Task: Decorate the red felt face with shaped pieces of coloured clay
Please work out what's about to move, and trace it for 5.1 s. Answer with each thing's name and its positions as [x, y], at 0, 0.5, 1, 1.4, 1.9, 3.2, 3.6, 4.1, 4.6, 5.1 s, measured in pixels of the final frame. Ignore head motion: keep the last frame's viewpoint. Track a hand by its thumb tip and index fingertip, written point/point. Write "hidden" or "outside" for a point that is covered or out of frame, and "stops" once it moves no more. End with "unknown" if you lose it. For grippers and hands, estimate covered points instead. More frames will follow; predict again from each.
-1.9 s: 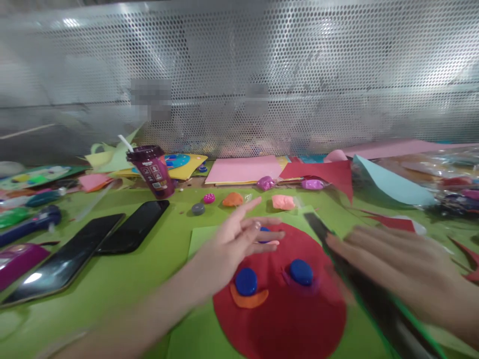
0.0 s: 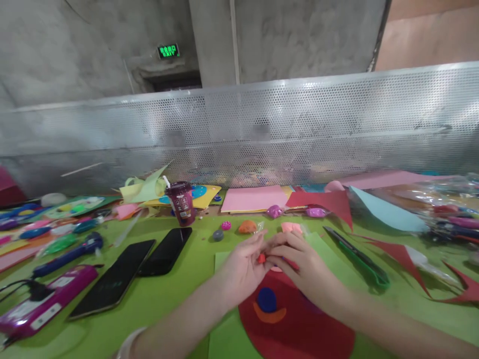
small red clay lump: [261, 258] [263, 260] [264, 262] [265, 262] [266, 266] [253, 275] hidden hidden hidden hidden
left hand: [265, 238]/[270, 226] [268, 246]/[261, 228] [274, 253]/[264, 227] [271, 248]/[263, 230] [274, 252]/[269, 232] [270, 264]/[273, 264] [269, 262]/[272, 261] [268, 263]/[272, 262] [268, 264]/[271, 262] [265, 264]/[269, 268]
right hand: [273, 254]/[266, 261] [270, 260]/[267, 265] [281, 261]/[274, 264] [286, 261]/[277, 263] [285, 265]/[278, 270] [316, 252]/[314, 256] unknown

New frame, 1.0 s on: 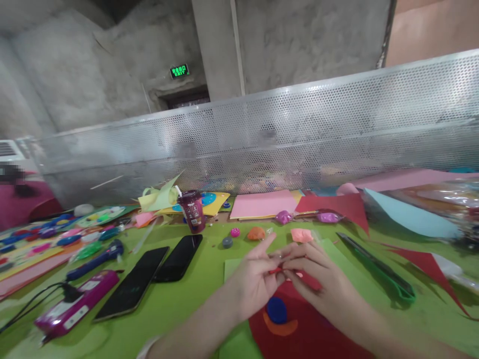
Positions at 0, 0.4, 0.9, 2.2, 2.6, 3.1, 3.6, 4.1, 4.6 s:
small red clay lump: [272, 271] [274, 271] [275, 275] [263, 285] hidden hidden hidden hidden hidden
thin pinkish-red clay strip: hidden hidden hidden [319, 258] hidden hidden hidden [321, 253] [323, 249]
left hand: [283, 261]/[273, 235] [280, 257]/[272, 238] [282, 260]/[278, 239] [279, 273]/[284, 273] [279, 272]/[282, 270] [278, 272]/[282, 271] [277, 273]/[281, 271] [275, 273]/[280, 278] [282, 274]/[282, 284]
right hand: [290, 270]/[283, 273] [295, 270]/[285, 272] [294, 274]/[287, 280] [329, 260]/[328, 266] unknown

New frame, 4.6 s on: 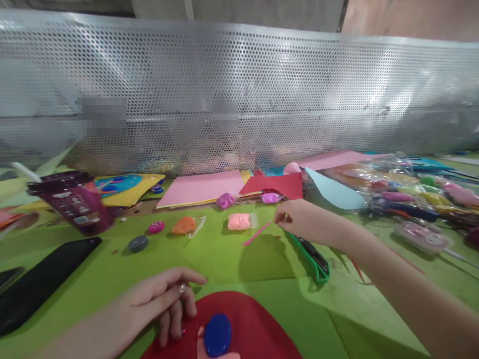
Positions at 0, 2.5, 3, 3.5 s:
green utility knife: [308, 254] hidden hidden [331, 254]

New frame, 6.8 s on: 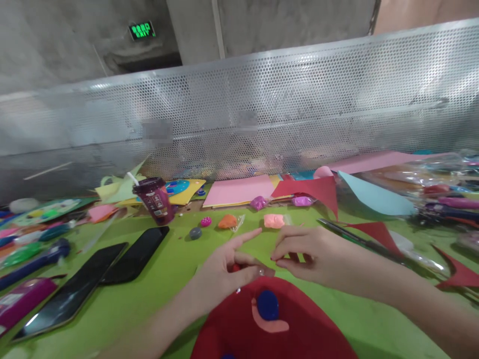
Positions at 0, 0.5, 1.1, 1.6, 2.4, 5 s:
small red clay lump: [235, 269] [227, 269] [225, 269] [226, 269] [230, 260] [206, 260]
right hand: [281, 260]/[276, 269] [294, 246]/[289, 252] [283, 246]/[282, 249] unknown

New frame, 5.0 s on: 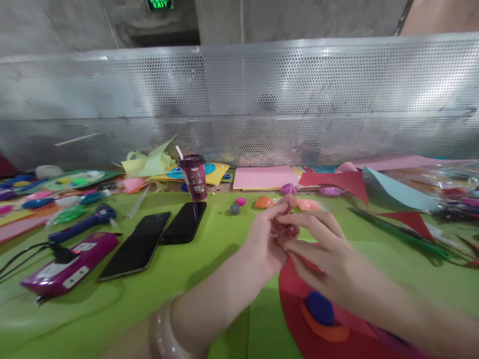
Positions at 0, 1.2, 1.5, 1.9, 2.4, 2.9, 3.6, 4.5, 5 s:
green utility knife: [400, 234] [400, 234] [400, 234] [400, 234] [400, 234] [400, 234] [400, 234] [390, 203] [382, 180]
tiny red clay bit: hidden [290, 246] hidden hidden hidden hidden [316, 260] stops
left hand: [290, 200]/[294, 199] [285, 205]/[286, 200] [282, 207]/[281, 201] [290, 211]/[288, 205] [292, 212]/[292, 206] [293, 213]/[292, 206] [294, 214]/[296, 206] [278, 213]/[279, 210] [283, 221]/[284, 197]
right hand: [296, 248]/[277, 248] [300, 244]/[292, 251] unknown

